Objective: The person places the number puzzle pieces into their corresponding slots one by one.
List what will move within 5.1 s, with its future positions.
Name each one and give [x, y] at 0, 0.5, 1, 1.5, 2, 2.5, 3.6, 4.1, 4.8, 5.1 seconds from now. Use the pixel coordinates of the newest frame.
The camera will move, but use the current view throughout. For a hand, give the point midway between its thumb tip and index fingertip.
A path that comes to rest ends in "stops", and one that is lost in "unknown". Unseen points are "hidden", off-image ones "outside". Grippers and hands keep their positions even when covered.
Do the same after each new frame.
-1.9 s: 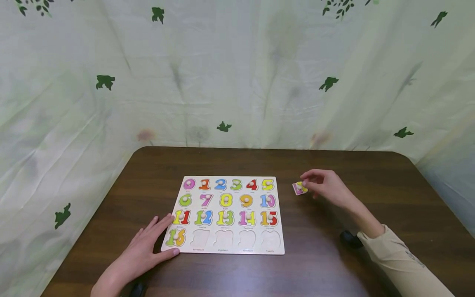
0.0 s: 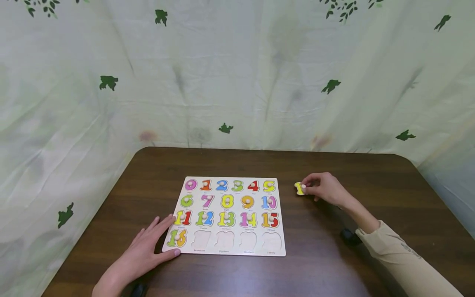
yellow and pink number 17 puzzle piece: [301, 189] [290, 193] [272, 201] [246, 213] [214, 229] [200, 238] stops
right hand: [295, 189] [284, 193] [267, 202] [240, 214] [209, 230] [195, 237] [196, 235] [212, 226] [259, 207] [292, 196]

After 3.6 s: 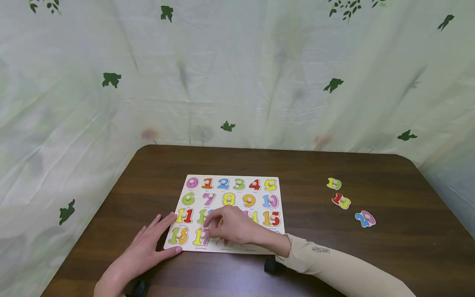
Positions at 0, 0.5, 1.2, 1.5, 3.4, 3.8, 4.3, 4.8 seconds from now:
red and yellow number 18 puzzle piece: [341, 200] [341, 200] [341, 200] hidden [340, 198] [325, 197] [287, 208] [246, 227]
right hand: [198, 233] [214, 224] [261, 205] [294, 195] [333, 199] [318, 199] [282, 209] [241, 229]

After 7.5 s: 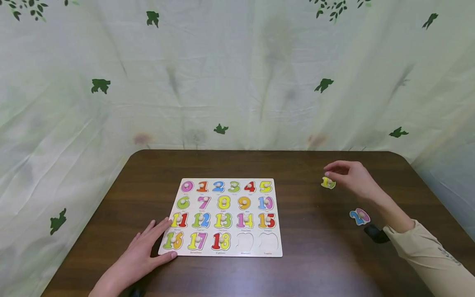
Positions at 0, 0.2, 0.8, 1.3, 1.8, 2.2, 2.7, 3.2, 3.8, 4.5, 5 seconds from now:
yellow and green number 19 puzzle piece: [328, 183] [328, 183] [327, 182] [326, 178] [312, 184] [289, 199] [257, 230] [246, 241] stops
right hand: [317, 174] [322, 176] [320, 181] [320, 179] [306, 184] [283, 200] [252, 231] [240, 242] [239, 242] [264, 228] [314, 213]

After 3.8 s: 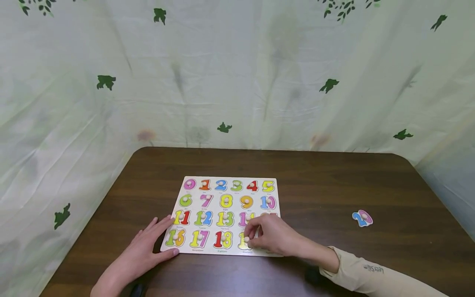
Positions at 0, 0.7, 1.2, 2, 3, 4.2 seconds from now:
blue and pink number 20 puzzle piece: [362, 218] [362, 218] [362, 218] [362, 218] [332, 217] [269, 241]
right hand: [241, 241] [266, 228] [317, 213] [361, 215] [326, 218] [263, 243]

